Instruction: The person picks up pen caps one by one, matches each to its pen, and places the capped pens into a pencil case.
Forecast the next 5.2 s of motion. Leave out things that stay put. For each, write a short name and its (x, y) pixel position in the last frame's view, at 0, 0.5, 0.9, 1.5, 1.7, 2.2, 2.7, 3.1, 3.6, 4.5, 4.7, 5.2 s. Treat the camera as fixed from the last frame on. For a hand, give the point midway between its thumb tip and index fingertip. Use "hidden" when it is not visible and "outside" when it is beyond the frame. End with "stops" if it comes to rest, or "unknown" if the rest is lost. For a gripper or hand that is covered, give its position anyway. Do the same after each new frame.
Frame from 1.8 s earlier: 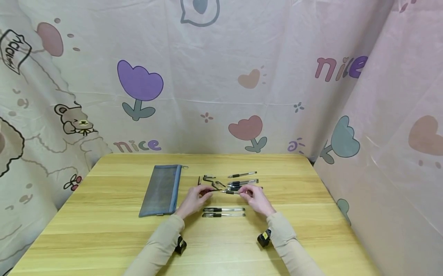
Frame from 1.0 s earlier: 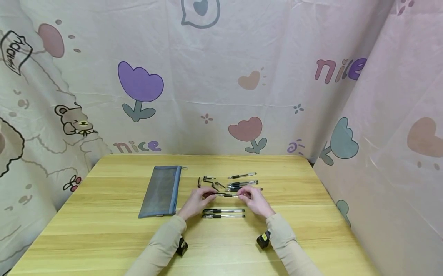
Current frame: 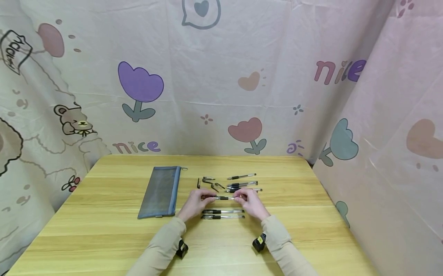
clear gel pen with black grip: (230, 199) (230, 199) (230, 199) (227, 198) (226, 200) (225, 205) stops
clear pen cap with black clip: (214, 198) (213, 199) (213, 199) (210, 197) (208, 198) (208, 204) stops
left hand: (211, 199) (211, 200) (211, 201) (207, 199) (205, 201) (204, 207) (203, 208) (202, 208) (201, 203) stops
right hand: (229, 201) (229, 201) (229, 201) (232, 201) (235, 203) (236, 208) (235, 209) (236, 209) (242, 193) stops

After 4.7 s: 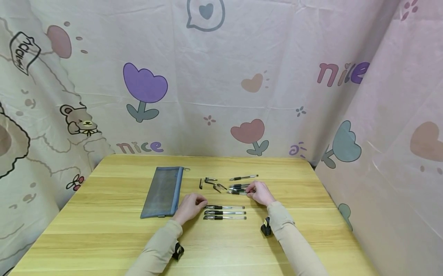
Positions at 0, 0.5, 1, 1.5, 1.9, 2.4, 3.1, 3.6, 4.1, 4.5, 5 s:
left hand: (202, 205) (202, 205) (203, 201) (209, 193) (212, 190) (215, 193) (212, 195) (208, 190) (209, 194) stops

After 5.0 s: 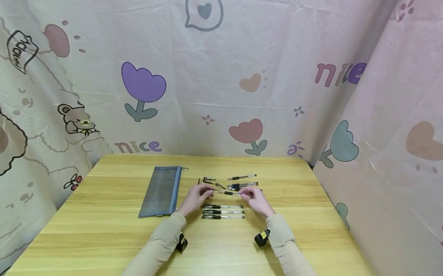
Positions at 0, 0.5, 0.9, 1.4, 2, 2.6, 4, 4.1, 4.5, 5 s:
clear gel pen with black grip: (237, 194) (235, 195) (234, 195) (237, 194) (234, 195) (232, 195) (227, 196) (227, 198) (226, 201) (226, 202)
clear pen cap with black clip: (216, 191) (217, 192) (217, 192) (217, 192) (217, 194) (216, 194) (210, 194) (210, 196) (209, 200) (208, 202)
left hand: (209, 192) (211, 194) (211, 194) (211, 194) (213, 196) (212, 197) (206, 196) (206, 198) (206, 202) (205, 203)

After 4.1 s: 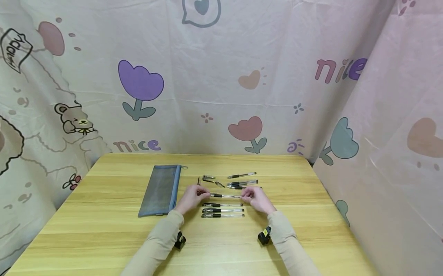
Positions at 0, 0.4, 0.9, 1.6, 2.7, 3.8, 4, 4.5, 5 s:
right hand: (237, 200) (237, 202) (237, 204) (237, 203) (245, 189) stops

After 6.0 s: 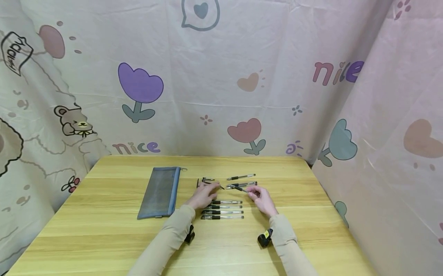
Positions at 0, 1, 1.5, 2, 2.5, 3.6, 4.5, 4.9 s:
clear gel pen with black grip: (246, 192) (246, 192) (245, 192) (244, 192) (244, 192) (237, 192) (234, 192) (233, 193)
clear pen cap with black clip: (220, 186) (213, 191) (213, 192) (213, 191) (211, 191) (213, 187) (216, 189) (216, 191)
left hand: (214, 191) (207, 192) (207, 193) (206, 194) (204, 195) (206, 189) (209, 191) (210, 192)
right hand: (243, 195) (243, 196) (242, 195) (241, 195) (240, 195) (234, 194) stops

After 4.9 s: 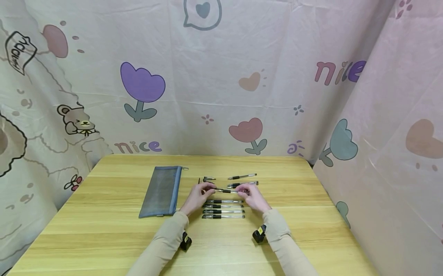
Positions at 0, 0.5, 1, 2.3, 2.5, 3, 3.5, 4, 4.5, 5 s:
clear gel pen with black grip: (234, 192) (232, 193) (231, 193) (230, 193) (230, 192) (227, 192) (227, 196) stops
clear pen cap with black clip: (217, 190) (216, 191) (214, 191) (214, 191) (213, 191) (210, 191) (209, 195) stops
right hand: (232, 194) (230, 195) (230, 196) (229, 195) (228, 194) (234, 196) (234, 198) (234, 199) (235, 195) (241, 188)

